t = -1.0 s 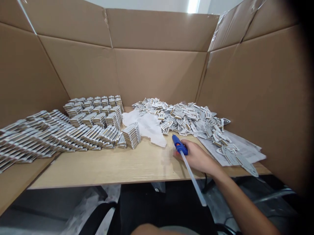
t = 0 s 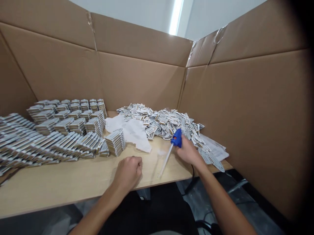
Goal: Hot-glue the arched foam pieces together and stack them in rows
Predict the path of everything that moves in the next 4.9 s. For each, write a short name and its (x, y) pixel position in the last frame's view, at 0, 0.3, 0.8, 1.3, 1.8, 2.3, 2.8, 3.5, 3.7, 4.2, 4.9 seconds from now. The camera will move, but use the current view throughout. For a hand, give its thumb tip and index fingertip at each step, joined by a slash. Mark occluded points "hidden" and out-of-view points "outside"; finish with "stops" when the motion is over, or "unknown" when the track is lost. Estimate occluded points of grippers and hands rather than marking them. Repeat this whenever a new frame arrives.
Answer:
blue hot glue gun: (177, 138) (193, 135) (194, 136) (202, 130) (159, 161) (165, 146) (169, 143) (169, 142) (168, 144) (166, 146) (168, 145)
left hand: (135, 167)/(139, 173) (136, 167)/(140, 172) (137, 166)/(141, 171) (138, 164)/(142, 168) (151, 150)/(153, 162) (150, 151)/(148, 155) (152, 154)/(150, 157) (155, 159)/(152, 157) (156, 160)/(152, 156) (157, 160)/(149, 158) (157, 161)/(151, 159)
right hand: (176, 145)/(175, 139) (193, 141)/(197, 137) (193, 143)/(196, 140) (198, 137)/(199, 134) (152, 161)/(157, 161) (161, 151)/(165, 151) (166, 152)/(167, 151) (163, 151)/(164, 149) (160, 154)/(161, 151) (159, 158)/(159, 156) (158, 155)/(159, 153)

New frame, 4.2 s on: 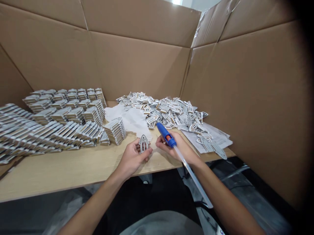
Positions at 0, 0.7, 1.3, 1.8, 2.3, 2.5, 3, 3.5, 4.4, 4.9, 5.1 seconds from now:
blue hot glue gun: (166, 134) (169, 133) (163, 137) (160, 140) (160, 141) (159, 142) (157, 143) (157, 144) (159, 140) (160, 143) (161, 145)
left hand: (157, 147)/(149, 146) (157, 149)/(150, 147) (160, 155)/(156, 147) (159, 155)/(154, 146) (158, 155)/(155, 148) (157, 152)/(155, 148) (157, 154)/(156, 147) (158, 150)/(156, 148) (158, 149)/(156, 149) (147, 139)/(145, 142) (148, 143)/(146, 139)
right hand: (159, 146)/(159, 144) (157, 143)/(159, 141) (154, 145)/(155, 141) (154, 150)/(154, 144) (153, 148)/(155, 145) (152, 149)/(156, 146) (153, 151)/(159, 148) (152, 152)/(158, 148) (154, 146)/(160, 146) (154, 151)/(159, 152) (159, 153)/(160, 154)

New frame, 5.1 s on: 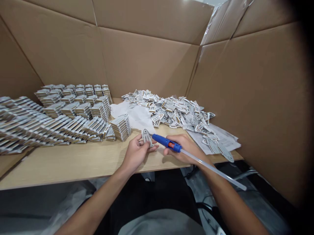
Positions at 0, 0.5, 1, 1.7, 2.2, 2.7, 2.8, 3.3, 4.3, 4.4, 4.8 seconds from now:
blue hot glue gun: (167, 143) (164, 144) (164, 145) (183, 128) (174, 134) (172, 136) (171, 136) (170, 136) (167, 138) (166, 139) (163, 145)
left hand: (153, 140)/(151, 136) (156, 141)/(152, 137) (155, 142)/(152, 139) (154, 137)/(148, 140) (153, 137)/(147, 142) (154, 138)/(148, 143) (154, 138)/(148, 143) (152, 139)/(147, 144) (150, 138)/(144, 144) stops
right hand: (164, 151)/(165, 153) (159, 152)/(162, 153) (155, 154)/(164, 152) (178, 129)/(175, 142) (171, 136)/(171, 151) (167, 137)/(169, 151) (167, 138)/(169, 151) (164, 139)/(172, 153) (160, 140)/(172, 155) (158, 141)/(171, 156) (153, 150)/(164, 155)

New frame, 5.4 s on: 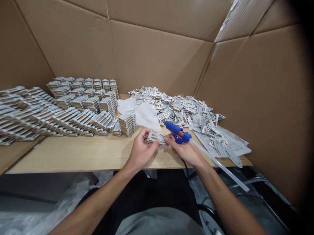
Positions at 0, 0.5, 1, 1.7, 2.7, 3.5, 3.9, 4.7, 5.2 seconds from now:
blue hot glue gun: (178, 133) (176, 134) (178, 132) (204, 121) (219, 118) (182, 130) (186, 128) (186, 134) (187, 129)
grey arched foam piece: (156, 138) (157, 146) (149, 146) stops
grey arched foam piece: hidden hidden hidden hidden hidden (171, 149) (166, 146) (160, 144) (156, 141)
left hand: (161, 140)/(156, 134) (157, 152)/(157, 148) (146, 150)/(146, 151) (165, 151)/(164, 158) (169, 154)/(166, 160) (175, 152)/(170, 156) (173, 147)/(168, 148) (172, 147)/(163, 151) (170, 143)/(160, 148)
right hand: (164, 136)/(167, 146) (163, 139)/(169, 148) (171, 143)/(173, 138) (198, 128)/(199, 125) (210, 128)/(210, 122) (178, 140)/(180, 138) (180, 136)/(183, 136) (177, 146)/(180, 146) (172, 140)/(175, 141)

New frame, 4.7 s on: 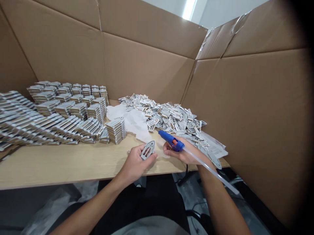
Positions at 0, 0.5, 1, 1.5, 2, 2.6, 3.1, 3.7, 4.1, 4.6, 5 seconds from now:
blue hot glue gun: (171, 140) (172, 135) (178, 137) (167, 141) (164, 140) (171, 141) (167, 146) (166, 148) (165, 151) (188, 146) (177, 146)
left hand: (158, 153)/(150, 157) (157, 149)/(147, 154) (158, 154)/(156, 152) (158, 154)/(158, 153) (156, 151)/(155, 156) (156, 147)/(152, 145) (156, 146)/(151, 143) (156, 145)/(151, 143) (155, 146)/(152, 144) (155, 148)/(148, 147) (153, 146)/(148, 152)
right hand: (164, 152)/(166, 151) (158, 146)/(162, 147) (166, 144)/(168, 143) (161, 149)/(165, 147) (159, 148)/(166, 147) (164, 148)/(165, 150) (160, 154)/(165, 158) (157, 156)/(164, 159) (155, 159)/(165, 161) (171, 152)/(178, 156) (169, 154)/(176, 158)

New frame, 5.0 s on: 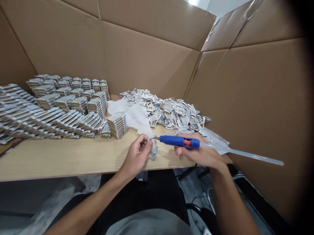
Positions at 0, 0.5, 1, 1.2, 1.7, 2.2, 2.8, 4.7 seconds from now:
blue hot glue gun: (180, 142) (173, 143) (172, 145) (172, 144) (169, 146) (176, 133) (180, 127) (164, 136)
grey arched foam piece: (153, 148) (151, 148) (152, 148) (152, 148) (153, 145) (153, 141) (161, 137) (147, 145)
left hand: (154, 141)/(150, 147) (153, 140)/(149, 146) (153, 141)/(147, 147) (153, 141)/(148, 147) (154, 141)/(148, 146) (157, 142)/(150, 145) (139, 151)/(135, 145) (145, 149)/(144, 148)
right hand: (172, 149)/(179, 153) (165, 152)/(175, 154) (164, 153)/(173, 155) (163, 152)/(173, 154) (162, 152)/(173, 153) (162, 139)/(164, 139) (168, 132)/(170, 136) (155, 143)/(157, 144)

